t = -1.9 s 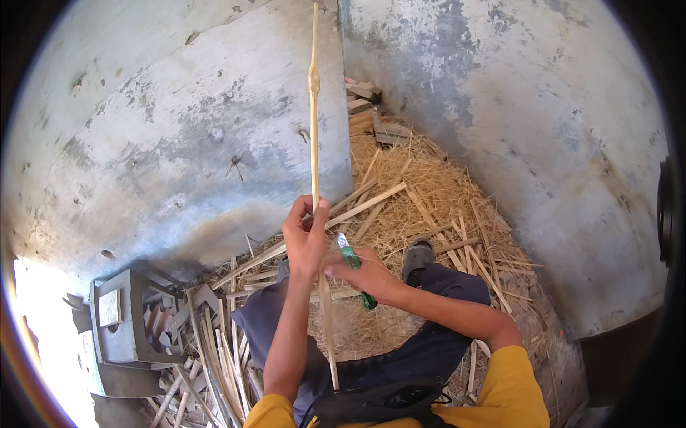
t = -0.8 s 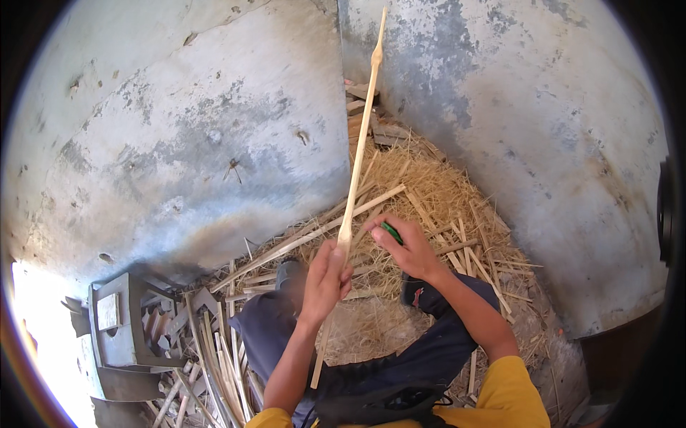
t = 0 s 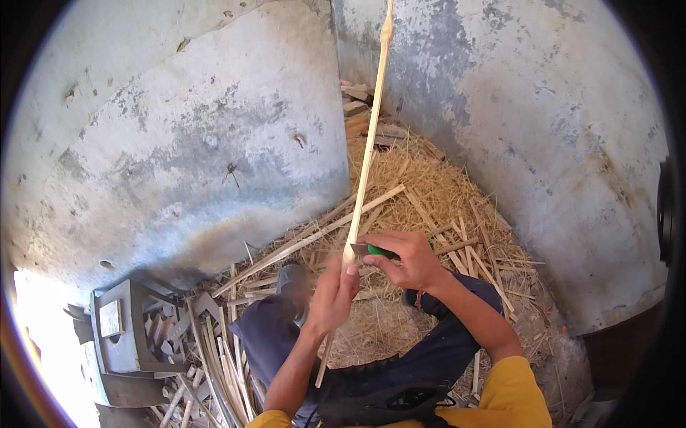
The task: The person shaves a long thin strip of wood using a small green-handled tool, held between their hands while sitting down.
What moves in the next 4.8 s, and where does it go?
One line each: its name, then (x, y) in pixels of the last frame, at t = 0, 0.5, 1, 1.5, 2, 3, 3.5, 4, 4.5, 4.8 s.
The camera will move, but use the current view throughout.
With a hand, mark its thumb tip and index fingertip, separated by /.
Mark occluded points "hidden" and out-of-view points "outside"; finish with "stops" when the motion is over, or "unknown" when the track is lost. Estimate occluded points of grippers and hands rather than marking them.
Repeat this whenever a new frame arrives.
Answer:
long thin bamboo strip with two bulges: (368, 158) (363, 158) (396, 201) (349, 164) (353, 167) (372, 174) (396, 180) (394, 184) (368, 198) (371, 190)
green-handled utility knife: (386, 251) (387, 247) (448, 166) (394, 240) (382, 250) (415, 203) (425, 200) (418, 205) (439, 191) (403, 213)
left hand: (353, 264)/(355, 258) (347, 264)/(346, 272) (360, 307)/(351, 307) (346, 263)/(338, 269) (352, 272)/(344, 278) (355, 276)/(346, 279) (368, 282)/(360, 284) (373, 272)/(369, 269) (356, 268)/(358, 270) (353, 268)/(355, 273)
right hand: (368, 261)/(361, 240) (365, 255)/(359, 231) (431, 162)/(431, 156) (376, 246)/(383, 234) (363, 260)/(364, 246) (395, 201)/(389, 192) (399, 196)/(394, 195) (397, 197)/(396, 199) (414, 190)/(415, 181) (386, 219)/(389, 199)

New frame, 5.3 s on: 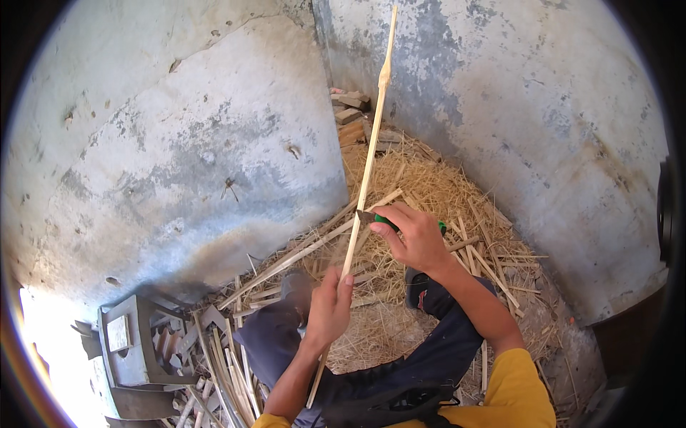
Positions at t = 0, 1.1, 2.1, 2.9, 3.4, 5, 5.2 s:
long thin bamboo strip with two bulges: (363, 196) (333, 221) (362, 234) (350, 236) (346, 242) (352, 249) (347, 249)
green-handled utility knife: (392, 223) (414, 189) (394, 221) (377, 249) (379, 247) (381, 245) (375, 251)
left hand: (349, 276)/(347, 288) (329, 298)/(328, 308) (355, 261)/(360, 273) (348, 260)/(350, 277) (349, 270)/(349, 279) (348, 270)/(355, 280) (343, 268)/(348, 279)
right hand: (373, 229)/(376, 215) (401, 185)/(400, 182) (378, 227)/(376, 212) (362, 257)/(371, 244) (364, 244)/(374, 235) (370, 255)/(371, 240) (362, 262)/(363, 247)

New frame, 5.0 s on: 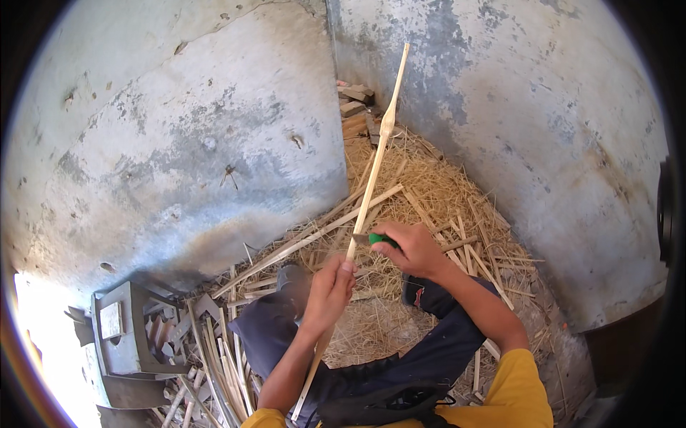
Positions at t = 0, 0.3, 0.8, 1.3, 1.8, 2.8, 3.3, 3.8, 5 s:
long thin bamboo strip with two bulges: (354, 242) (348, 242) (345, 241) (358, 269) (353, 260) (350, 258) (381, 242) (392, 210) (358, 156)
green-handled utility knife: (384, 240) (377, 245) (378, 242) (406, 186) (428, 181) (418, 189) (421, 200) (437, 194) (369, 244)
left hand: (349, 263)/(355, 274) (344, 262)/(348, 272) (345, 267)/(343, 272) (351, 293)/(349, 299) (344, 293)/(342, 296) (341, 284)/(348, 301) (370, 287)/(372, 284) (350, 304)/(357, 309) (336, 274)/(337, 274)
right hand: (373, 249)/(374, 234) (364, 256)/(365, 240) (366, 244)/(367, 228) (396, 187)/(398, 180) (407, 178)/(404, 172) (407, 184)/(403, 178) (400, 189)/(389, 177) (426, 171)/(416, 160) (356, 255)/(355, 234)

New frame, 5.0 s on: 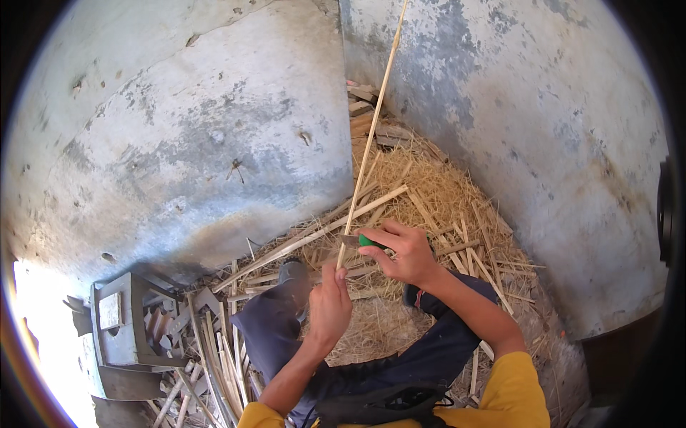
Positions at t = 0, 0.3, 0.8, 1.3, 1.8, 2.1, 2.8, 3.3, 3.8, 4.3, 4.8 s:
long thin bamboo strip with two bulges: (367, 155) (361, 149) (361, 167) (369, 211) (375, 240) (381, 228) (382, 163) (375, 168) (369, 181) (374, 245) (376, 240)
green-handled utility knife: (375, 243) (375, 241) (382, 225) (411, 181) (429, 177) (435, 194) (390, 251) (386, 244) (385, 234) (425, 175) (434, 186)
left hand: (340, 271)/(342, 272) (337, 272)/(338, 273) (338, 275)/(336, 277) (341, 300)/(336, 300) (343, 326)/(337, 323) (342, 315)/(335, 311) (352, 277)/(345, 276) (348, 279)/(344, 279) (344, 286)/(340, 285) (341, 335)/(336, 331) (338, 334)/(333, 332)
right hand: (362, 253)/(361, 232) (358, 250)/(358, 231) (362, 236)/(364, 219) (395, 182)/(397, 173) (416, 172)/(418, 168) (430, 167)/(416, 172) (376, 262)/(377, 245) (371, 253)/(369, 236) (373, 238)/(374, 221) (411, 171)/(413, 166) (429, 166)/(414, 180)

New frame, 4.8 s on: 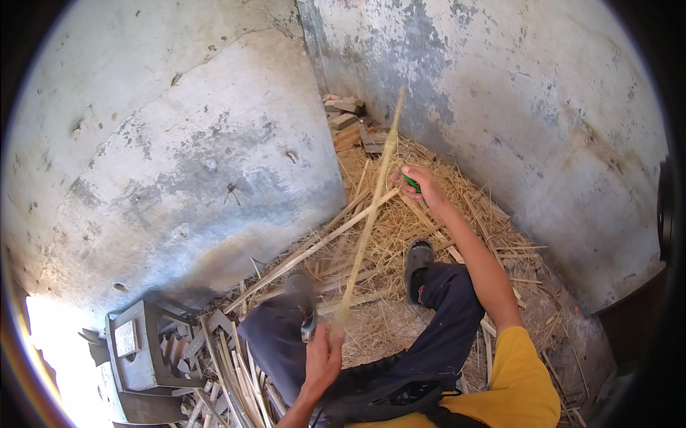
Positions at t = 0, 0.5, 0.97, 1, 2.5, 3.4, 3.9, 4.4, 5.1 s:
long thin bamboo strip with two bulges: (364, 241) (366, 227) (371, 229) (372, 229) (327, 288) (333, 289) stops
green-handled utility knife: (413, 183) (427, 166) (419, 171) (421, 171) (370, 205) (375, 205) (371, 218) (360, 218) (371, 209)
left hand: (339, 332)/(334, 331) (341, 330)/(334, 330) (346, 334)/(337, 332) (346, 335)/(338, 332) (330, 231)/(349, 253) (347, 244)/(351, 233) (348, 247)/(346, 237) (344, 246)/(336, 233) (348, 243)/(349, 237)
right hand: (404, 165)/(394, 180) (413, 151)/(407, 145) (399, 162)/(395, 155) (400, 162)/(396, 155) (372, 201)/(358, 207) (375, 202)/(372, 207) (362, 222)/(373, 217) (355, 224)/(365, 219) (368, 212)/(368, 217)

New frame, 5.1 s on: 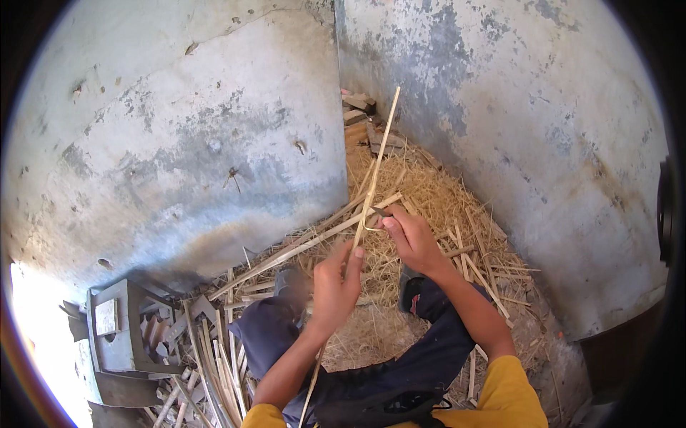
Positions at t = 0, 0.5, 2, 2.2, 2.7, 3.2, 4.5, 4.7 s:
green-handled utility knife: (387, 216) (380, 225) (374, 219) (389, 216) (400, 220) (396, 224) (379, 240) (380, 239)
left hand: (358, 250)/(359, 242) (354, 250)/(355, 259) (355, 248)/(348, 250) (358, 251)/(354, 250) (361, 252)/(358, 252) (358, 252)/(361, 259) (346, 243)/(355, 257) (347, 244)/(356, 260)
right hand: (384, 219)/(382, 224) (372, 230)/(379, 226) (371, 223)/(369, 227) (389, 217)/(379, 227) (374, 224)/(378, 215) (370, 231)/(369, 228) (368, 248)/(372, 231) (370, 245)/(373, 229)

